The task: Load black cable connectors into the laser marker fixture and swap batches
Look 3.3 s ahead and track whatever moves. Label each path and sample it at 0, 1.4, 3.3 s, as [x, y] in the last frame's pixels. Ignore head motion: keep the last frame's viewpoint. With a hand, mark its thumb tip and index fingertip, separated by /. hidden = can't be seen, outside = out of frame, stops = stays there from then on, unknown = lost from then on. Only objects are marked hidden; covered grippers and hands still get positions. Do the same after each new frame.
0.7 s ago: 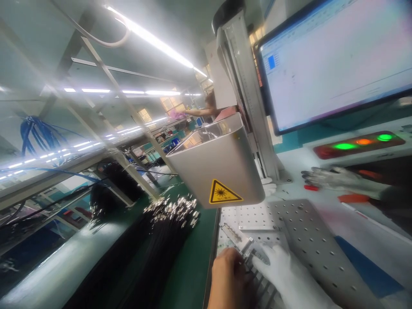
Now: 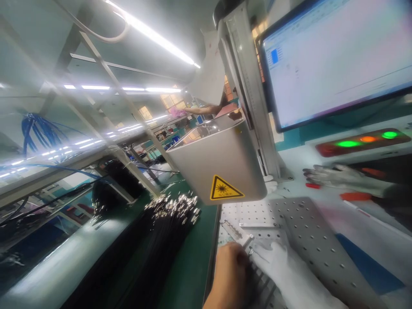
left hand: [242, 264]/[246, 267] [239, 269]/[247, 271] [277, 300]/[278, 273]
right hand: [260, 257]/[252, 251] [257, 248]/[256, 243] [281, 251]/[252, 238]

